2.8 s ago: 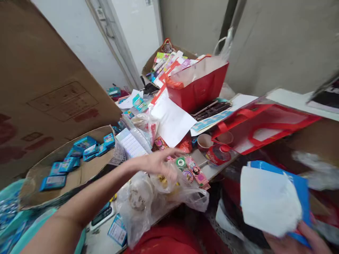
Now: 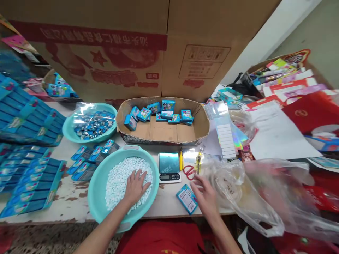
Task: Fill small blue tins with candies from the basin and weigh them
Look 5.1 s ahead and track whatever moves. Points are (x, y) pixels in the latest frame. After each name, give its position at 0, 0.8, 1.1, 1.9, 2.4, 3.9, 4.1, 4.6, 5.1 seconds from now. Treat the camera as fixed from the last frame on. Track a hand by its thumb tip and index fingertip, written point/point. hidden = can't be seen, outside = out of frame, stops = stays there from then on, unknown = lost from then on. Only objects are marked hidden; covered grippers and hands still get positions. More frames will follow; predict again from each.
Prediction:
small blue candy tin: (187, 199) (187, 199) (187, 199) (187, 199) (187, 199) (163, 203) (155, 198) (134, 190) (136, 189)
yellow utility knife: (181, 159) (194, 160) (198, 160) (207, 159) stops
left hand: (147, 182)/(146, 173) (147, 181)/(145, 171) (148, 181)/(146, 172) (142, 189)/(140, 191) (140, 188)/(139, 190) (127, 176)/(129, 181) (126, 174)/(128, 180) (119, 166)/(121, 171) (120, 166)/(121, 172)
right hand: (191, 175)/(190, 174) (192, 156)/(193, 158) unknown

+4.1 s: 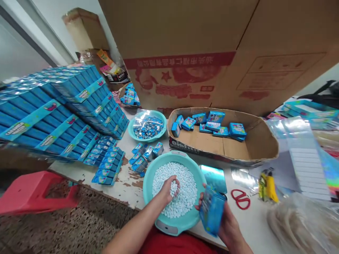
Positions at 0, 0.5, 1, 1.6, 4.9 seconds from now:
small blue candy tin: (212, 210) (188, 194) (189, 193) (186, 193) (191, 186)
left hand: (176, 176)/(177, 182) (179, 166)/(178, 171) (180, 167)/(179, 172) (179, 169)/(180, 173) (171, 174)/(173, 181)
right hand: (220, 202)/(204, 190) (184, 195)/(186, 187) (187, 197)/(186, 188) (185, 197)/(184, 188) (190, 188)/(192, 180)

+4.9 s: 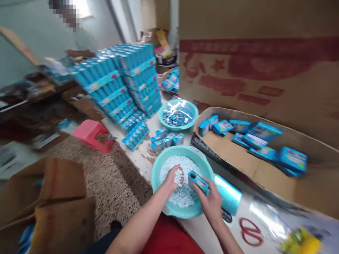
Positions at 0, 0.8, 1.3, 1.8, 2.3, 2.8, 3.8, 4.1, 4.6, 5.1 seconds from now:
small blue candy tin: (199, 183) (187, 181) (188, 183) (186, 183) (185, 182) (187, 179) (223, 190) (233, 194) (231, 191) (231, 191)
left hand: (182, 163)/(182, 170) (188, 153)/(185, 159) (189, 155)/(186, 161) (188, 158)/(186, 162) (187, 158)/(185, 163) (186, 157)/(184, 161) (185, 224)/(184, 211) (177, 211)/(180, 209) (184, 202)/(184, 197) (184, 200)/(184, 196)
right hand: (197, 184)/(201, 179) (184, 183)/(188, 176) (186, 185)/(190, 177) (186, 184)/(189, 178) (185, 183)/(189, 176) (186, 180)/(190, 174) unknown

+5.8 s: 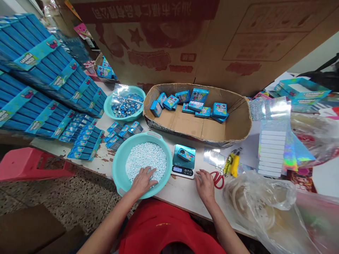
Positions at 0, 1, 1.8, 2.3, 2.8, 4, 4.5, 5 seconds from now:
left hand: (155, 180)/(156, 170) (140, 162)/(138, 172) (142, 166)/(143, 171) (149, 155)/(154, 151) unknown
right hand: (197, 175)/(196, 172) (198, 181)/(197, 180) (200, 180)/(199, 175) (195, 176)/(196, 170) (195, 171)/(193, 169) (199, 192)/(199, 186) (201, 195)/(200, 190) (201, 187)/(202, 183)

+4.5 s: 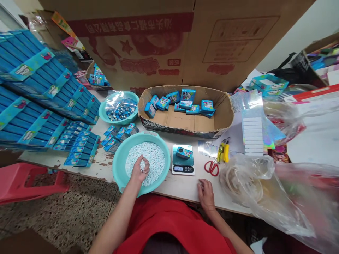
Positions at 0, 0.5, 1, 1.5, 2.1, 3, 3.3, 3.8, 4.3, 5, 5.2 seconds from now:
small blue candy tin: (184, 153) (184, 153) (184, 153) (184, 153) (185, 153) (154, 165) (154, 164) (188, 154) stops
left hand: (144, 155)/(144, 160) (140, 153)/(141, 161) (144, 158)/(145, 165) (143, 158)/(145, 165) (144, 156)/(145, 162) (139, 145)/(139, 153) (137, 143)/(139, 150) (148, 169)/(146, 164) (149, 171)/(150, 169) stops
right hand: (200, 183)/(198, 179) (199, 175)/(199, 172) (197, 182)/(196, 181) (197, 175)/(196, 175) (183, 157)/(188, 149) (151, 167)/(153, 161) (152, 166)/(154, 159) (187, 155)/(190, 151) (202, 160)/(201, 156) (201, 165)/(203, 161) (199, 166)/(203, 160)

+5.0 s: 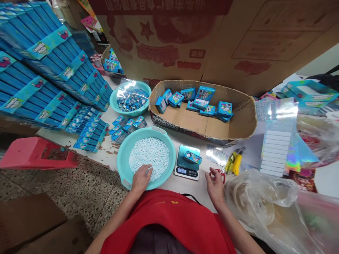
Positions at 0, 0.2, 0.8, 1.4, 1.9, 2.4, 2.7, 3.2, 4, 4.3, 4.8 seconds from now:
small blue candy tin: (192, 158) (192, 158) (179, 156) (167, 159) (194, 156) (193, 157) (193, 157) (193, 157) (194, 155) (166, 158) (158, 160)
left hand: (151, 168)/(153, 166) (151, 168)/(153, 166) (143, 148)/(151, 146) (150, 147)/(155, 148) (152, 159)/(151, 154) (151, 167)/(151, 164) (151, 168)/(152, 166) (151, 167)/(153, 166) (151, 167)/(149, 162) (138, 147)/(151, 146) (145, 152)/(150, 152)
right hand: (207, 172)/(209, 168) (205, 172)/(209, 166) (179, 160)/(183, 153) (165, 161)/(167, 156) (194, 160)/(198, 154) (195, 164)/(201, 155) (204, 172)/(208, 167) (204, 171)/(207, 168) (192, 157)/(197, 153) (161, 164)/(164, 154) (152, 165)/(156, 158)

